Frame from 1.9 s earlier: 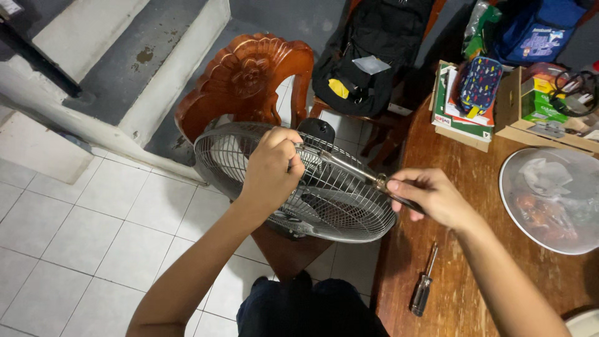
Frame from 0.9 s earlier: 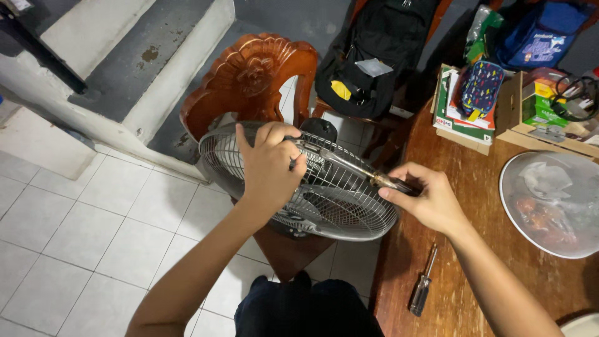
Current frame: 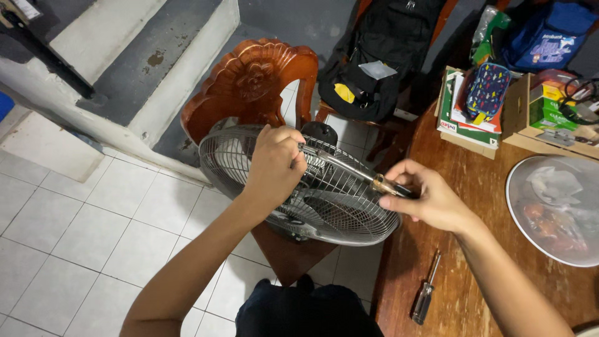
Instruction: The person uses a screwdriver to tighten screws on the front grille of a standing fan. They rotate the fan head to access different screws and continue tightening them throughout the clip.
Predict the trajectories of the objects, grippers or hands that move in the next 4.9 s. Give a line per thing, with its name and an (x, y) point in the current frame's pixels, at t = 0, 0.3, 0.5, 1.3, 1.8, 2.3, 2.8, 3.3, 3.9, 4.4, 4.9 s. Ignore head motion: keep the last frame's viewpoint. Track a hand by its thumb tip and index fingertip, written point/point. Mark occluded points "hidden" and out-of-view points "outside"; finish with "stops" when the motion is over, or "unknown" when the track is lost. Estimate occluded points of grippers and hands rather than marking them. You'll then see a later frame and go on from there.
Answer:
long screwdriver with dark amber handle: (377, 183) (376, 174) (380, 175) (376, 177) (374, 176) (377, 180) (381, 179) (376, 182) (379, 179) (377, 176) (377, 169)
right hand: (383, 199)/(386, 185) (386, 189)/(394, 173) (386, 193)/(399, 177) (383, 191)/(402, 188) (383, 190)/(390, 176) (385, 190)/(389, 183) (391, 181)/(390, 189) (386, 179)/(385, 184) (391, 182)/(388, 188) (386, 183)/(390, 177) (384, 184)/(394, 167)

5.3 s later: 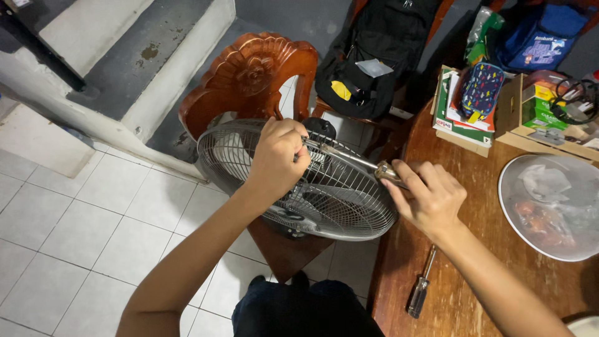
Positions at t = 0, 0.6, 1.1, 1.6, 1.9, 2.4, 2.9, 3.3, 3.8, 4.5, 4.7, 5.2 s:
right hand: (387, 177)/(398, 163) (383, 181)/(383, 179) (388, 176)/(387, 179) (384, 180)/(396, 169) (387, 181)/(387, 184) (379, 186)/(382, 178) (387, 183)/(393, 177) (387, 183)/(394, 171) (389, 182)/(395, 181) (383, 187)/(391, 177) (386, 179)/(398, 170) (383, 187)/(390, 180)

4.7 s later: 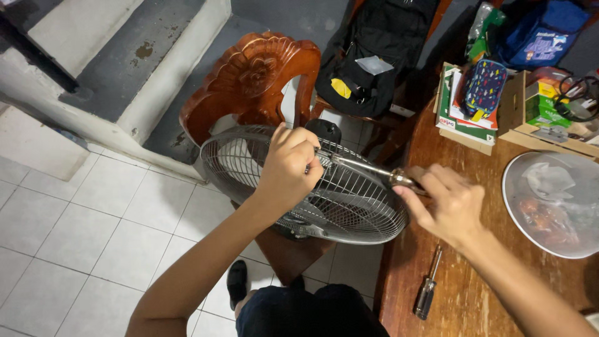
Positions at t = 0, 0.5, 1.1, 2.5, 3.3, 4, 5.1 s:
right hand: (398, 185)/(411, 175) (395, 193)/(402, 185) (398, 195)/(397, 192) (399, 194)/(405, 180) (394, 189)/(406, 177) (401, 191)/(399, 188) (400, 186)/(398, 189)

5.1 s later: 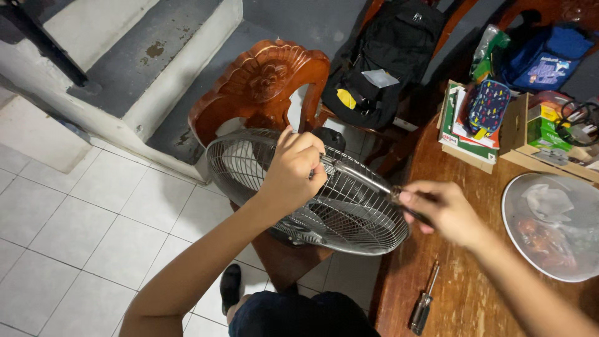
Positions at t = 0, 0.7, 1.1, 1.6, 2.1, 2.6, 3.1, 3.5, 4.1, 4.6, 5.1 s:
right hand: (402, 196)/(399, 199) (406, 192)/(401, 195) (397, 196)/(409, 182) (400, 198)/(405, 186) (402, 194)/(400, 195) (401, 198)/(399, 198) (401, 193)/(409, 185) (399, 204)/(405, 189) (400, 202)/(403, 193) (402, 196)/(402, 202) (407, 189)/(414, 181)

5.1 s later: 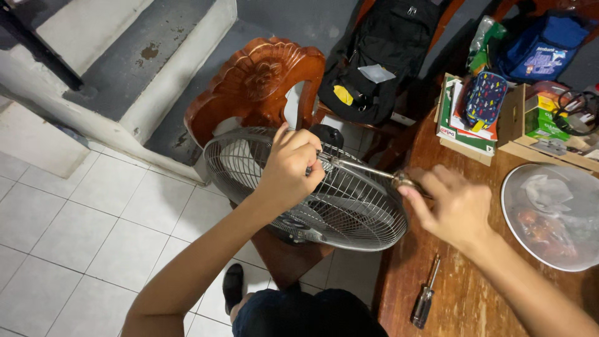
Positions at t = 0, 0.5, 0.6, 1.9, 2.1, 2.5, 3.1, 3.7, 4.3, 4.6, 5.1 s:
right hand: (404, 185)/(411, 177) (401, 193)/(409, 176) (403, 191)/(411, 175) (398, 192)/(407, 179) (402, 196)/(398, 191) (404, 188)/(412, 173) (398, 185)/(409, 169) (398, 188)/(409, 173) (400, 193)/(407, 179) (396, 187)/(401, 177) (395, 188)/(406, 172)

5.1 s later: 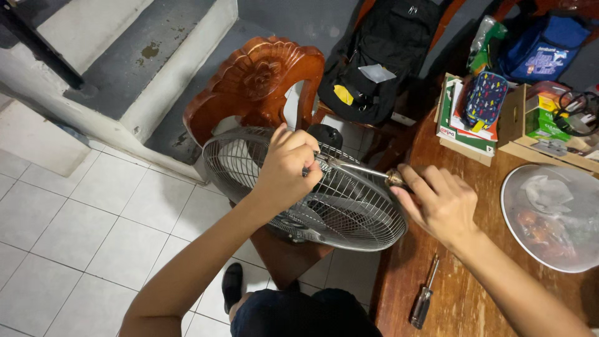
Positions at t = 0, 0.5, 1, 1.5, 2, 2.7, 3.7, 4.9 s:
long screwdriver with dark amber handle: (388, 176) (389, 178) (384, 185) stops
right hand: (394, 189)/(405, 173) (395, 193)/(404, 179) (391, 197)/(398, 180) (396, 195)/(393, 197) (389, 197)/(391, 190) (390, 196)/(391, 186) (391, 196)/(394, 183) (397, 184)/(398, 181)

